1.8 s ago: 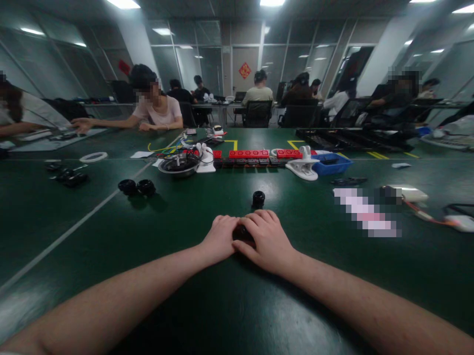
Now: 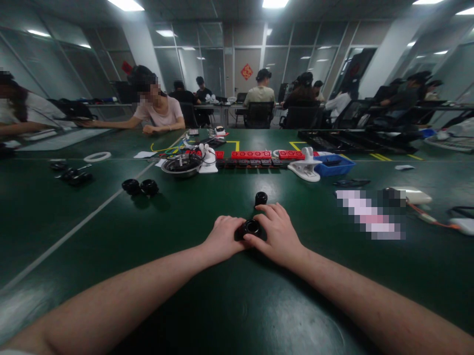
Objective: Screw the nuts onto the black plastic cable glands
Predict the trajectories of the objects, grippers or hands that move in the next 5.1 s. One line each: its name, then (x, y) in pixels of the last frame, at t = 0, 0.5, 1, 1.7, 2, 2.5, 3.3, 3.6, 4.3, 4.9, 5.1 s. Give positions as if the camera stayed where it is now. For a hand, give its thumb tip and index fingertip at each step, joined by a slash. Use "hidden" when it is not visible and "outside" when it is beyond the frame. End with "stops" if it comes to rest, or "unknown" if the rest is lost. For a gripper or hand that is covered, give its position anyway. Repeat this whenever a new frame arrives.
right hand: (247, 234)/(253, 223) (246, 233)/(249, 223) (246, 232)/(249, 224) (248, 235)/(243, 227) (245, 242)/(243, 238) (253, 243)/(249, 244) (255, 228)/(260, 227) (244, 233)/(254, 225) (247, 232)/(249, 222) (248, 232)/(247, 220) (248, 234)/(245, 222)

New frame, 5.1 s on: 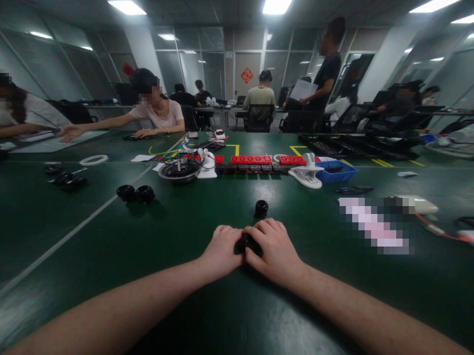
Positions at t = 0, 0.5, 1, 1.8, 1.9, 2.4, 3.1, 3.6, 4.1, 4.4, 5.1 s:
right hand: (248, 249)/(245, 235) (248, 248)/(241, 238) (244, 256)/(243, 256) (254, 246)/(251, 233) (254, 247)/(249, 235) (244, 247)/(248, 235) (247, 246)/(244, 236) (250, 249)/(238, 240) (257, 255)/(242, 252) (256, 258)/(250, 259) (244, 250)/(248, 234)

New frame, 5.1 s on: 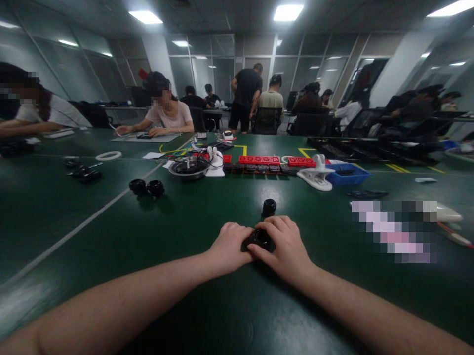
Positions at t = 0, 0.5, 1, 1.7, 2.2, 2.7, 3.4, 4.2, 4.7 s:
right hand: (252, 246)/(256, 230) (254, 245)/(255, 230) (258, 246)/(252, 232) (265, 251)/(248, 237) (264, 256)/(253, 249) (265, 248)/(267, 247) (256, 244)/(259, 229) (260, 245)/(254, 231) (258, 255)/(249, 237)

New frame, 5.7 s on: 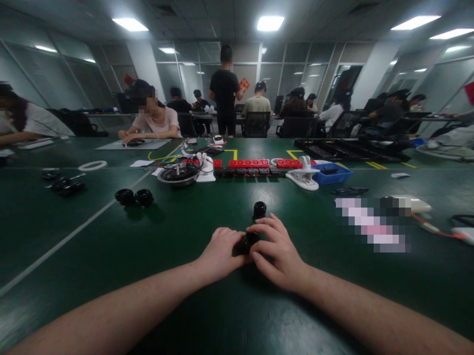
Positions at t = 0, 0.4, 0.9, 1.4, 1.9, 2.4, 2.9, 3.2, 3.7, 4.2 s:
right hand: (256, 253)/(251, 256) (265, 237)/(263, 250) (263, 231)/(263, 243) (246, 251)/(257, 238) (241, 251)/(246, 234) (246, 246)/(244, 236) (243, 250)/(244, 234) (246, 248)/(246, 231) (254, 250)/(240, 239) (258, 258)/(249, 259)

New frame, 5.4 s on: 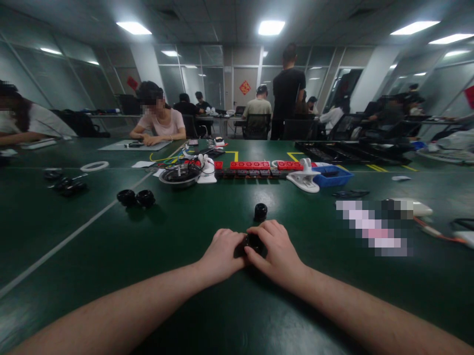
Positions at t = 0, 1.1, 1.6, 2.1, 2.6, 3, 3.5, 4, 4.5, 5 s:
right hand: (250, 247)/(248, 235) (255, 259)/(245, 257) (254, 264)/(250, 266) (248, 255)/(250, 233) (247, 249)/(251, 235) (248, 248)/(249, 234) (249, 249)/(247, 234) (247, 255)/(242, 240) (247, 263)/(241, 251) (256, 259)/(249, 260)

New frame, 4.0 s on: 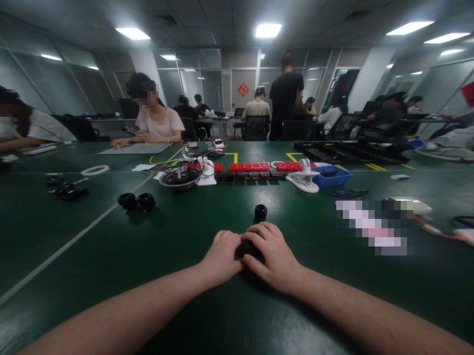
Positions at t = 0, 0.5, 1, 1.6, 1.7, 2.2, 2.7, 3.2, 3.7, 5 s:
left hand: (245, 257)/(245, 252) (250, 258)/(247, 252) (251, 258)/(247, 249) (254, 261)/(248, 249) (255, 261)/(248, 249) (254, 259)/(250, 248) (249, 255)/(249, 251) stops
right hand: (248, 257)/(242, 241) (248, 264)/(241, 252) (256, 260)/(249, 261) (264, 241)/(263, 253) (263, 239)/(263, 250) (251, 243)/(254, 241) (246, 251)/(249, 237) (246, 252)/(249, 237) (248, 251)/(246, 237) (254, 262)/(249, 261)

